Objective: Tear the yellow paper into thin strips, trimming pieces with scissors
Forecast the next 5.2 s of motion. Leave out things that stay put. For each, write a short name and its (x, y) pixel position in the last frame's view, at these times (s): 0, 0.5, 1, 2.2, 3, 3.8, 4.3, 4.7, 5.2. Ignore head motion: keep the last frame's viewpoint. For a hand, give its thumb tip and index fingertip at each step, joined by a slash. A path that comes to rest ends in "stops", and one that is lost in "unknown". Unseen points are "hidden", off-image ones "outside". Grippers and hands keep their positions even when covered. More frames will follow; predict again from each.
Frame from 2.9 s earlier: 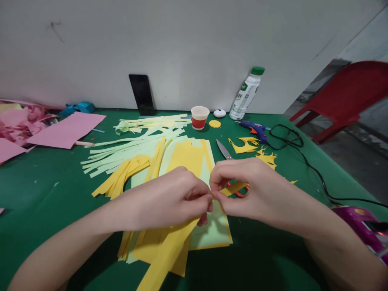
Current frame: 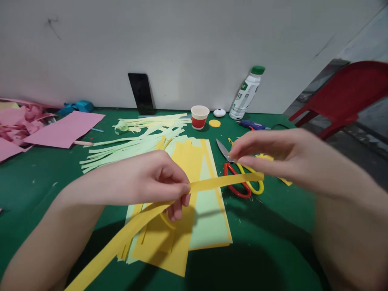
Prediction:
long yellow paper strip: (159, 209) (156, 212) (157, 206) (223, 169) (249, 156) (262, 140) (244, 160) (204, 202) (207, 209)
left hand: (183, 194)/(186, 222) (184, 198)/(188, 225) (182, 190)/(182, 217) (222, 176)/(221, 204) (222, 184)/(221, 213) (212, 179)/(212, 196) (202, 186)/(198, 204) (194, 208)/(190, 225) (199, 212)/(189, 232)
right hand: (236, 162)/(234, 164) (217, 183)/(216, 191) (246, 178)/(246, 185) (206, 155)/(210, 162) (269, 125)/(280, 136) (292, 108)/(312, 128) (273, 169)/(269, 195) (209, 198)/(206, 206) (213, 207)/(211, 214)

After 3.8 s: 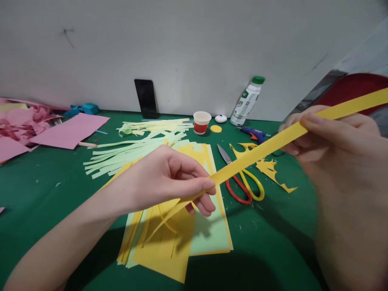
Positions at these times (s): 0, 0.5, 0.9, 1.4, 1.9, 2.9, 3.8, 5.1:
long yellow paper strip: (264, 150) (246, 167) (207, 207) (209, 213) (207, 210) (191, 202) (201, 206) (187, 176)
left hand: (217, 185)/(216, 201) (206, 191)/(202, 209) (197, 212)/(193, 230) (202, 217)/(192, 236) (197, 214)/(193, 237) (188, 210)/(178, 233) (189, 213)/(187, 228) unknown
right hand: (291, 122)/(310, 141) (273, 178)/(270, 202) (212, 204)/(209, 211) (215, 212)/(214, 219) (223, 209)/(221, 215) (240, 196)/(243, 199) (207, 203)/(206, 210) (275, 170)/(282, 181)

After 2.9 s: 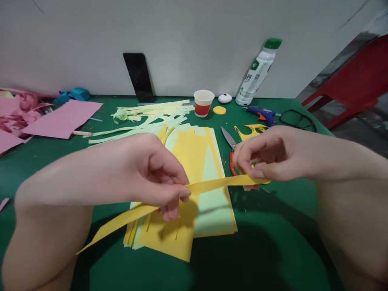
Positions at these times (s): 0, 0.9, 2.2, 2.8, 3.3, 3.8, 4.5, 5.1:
long yellow paper strip: (192, 189) (204, 193) (188, 161) (189, 168) (207, 179) (218, 167) (225, 167) (249, 147)
left hand: (188, 198)/(177, 225) (190, 200)/(188, 217) unknown
right hand: (250, 180)/(254, 183) (211, 189)/(210, 197) (293, 149)/(299, 161) (243, 144)/(236, 143) (209, 183)/(210, 190) (226, 170)/(242, 177) (239, 171)/(258, 180) (252, 157)/(266, 166)

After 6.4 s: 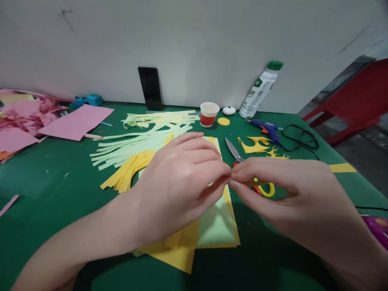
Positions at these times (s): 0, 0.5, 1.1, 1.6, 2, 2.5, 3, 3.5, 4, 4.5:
long yellow paper strip: (259, 183) (266, 177) (249, 171) (260, 168) (259, 176) (264, 176) (254, 176) (275, 165) (278, 169) (261, 177)
left hand: (228, 175)/(223, 185) (207, 169)/(210, 177) (194, 166)/(198, 172) (177, 156)/(179, 159) (223, 169)/(225, 177) (218, 168)/(224, 171) (215, 165)/(215, 170) (195, 140)/(196, 145) (195, 130)/(196, 128) (223, 167)/(223, 168)
right hand: (237, 179)/(235, 195) (239, 177)/(242, 192) (250, 173)/(256, 188) (257, 170)/(267, 181) (226, 176)/(228, 188) (233, 172)/(231, 182) (230, 167)/(227, 180) (243, 158)/(243, 167) (251, 160)/(250, 168) (242, 164)/(236, 178)

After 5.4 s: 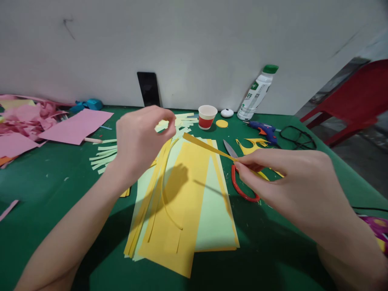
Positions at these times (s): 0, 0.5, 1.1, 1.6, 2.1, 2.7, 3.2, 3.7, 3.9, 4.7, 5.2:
long yellow paper strip: (255, 168) (250, 174) (255, 176) (251, 177) (256, 173) (255, 180) (255, 175) (259, 163) (241, 161) (227, 161) (220, 153)
left hand: (175, 122)/(178, 125) (221, 166)/(219, 173) (194, 132)/(198, 132) (220, 164)/(219, 167) (197, 142)/(199, 145) (224, 164)/(225, 164) (205, 148)/(207, 154) (181, 130)/(183, 134) (213, 171)/(211, 170) (218, 145)/(204, 172) (208, 141)/(196, 165)
right hand: (245, 164)/(241, 179) (232, 168)/(233, 182) (243, 167)/(238, 176) (229, 168)/(233, 181) (234, 163)/(244, 184) (235, 168)/(242, 188) (233, 166)/(246, 188) (245, 162)/(249, 179) (233, 164)/(231, 175) (227, 160)/(234, 167) (231, 159)/(236, 162)

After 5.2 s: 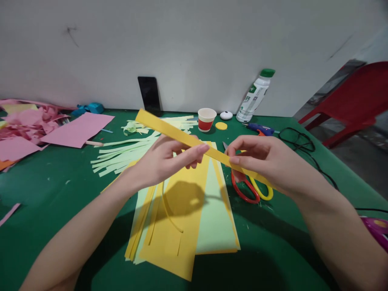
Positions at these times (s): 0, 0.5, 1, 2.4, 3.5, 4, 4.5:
long yellow paper strip: (217, 155) (219, 168) (210, 152) (222, 179) (212, 162) (183, 134) (200, 157)
left hand: (205, 145)/(194, 168) (226, 172)/(213, 186) (201, 138)/(197, 165) (224, 167)/(203, 193) (227, 164)/(201, 188) (199, 138)/(189, 164) (219, 159)/(204, 183)
right hand: (228, 161)/(233, 164) (221, 173)/(222, 173) (229, 165)/(238, 173) (215, 170)/(218, 180) (214, 168)/(220, 176) (216, 164)/(220, 176) (209, 168)/(210, 172)

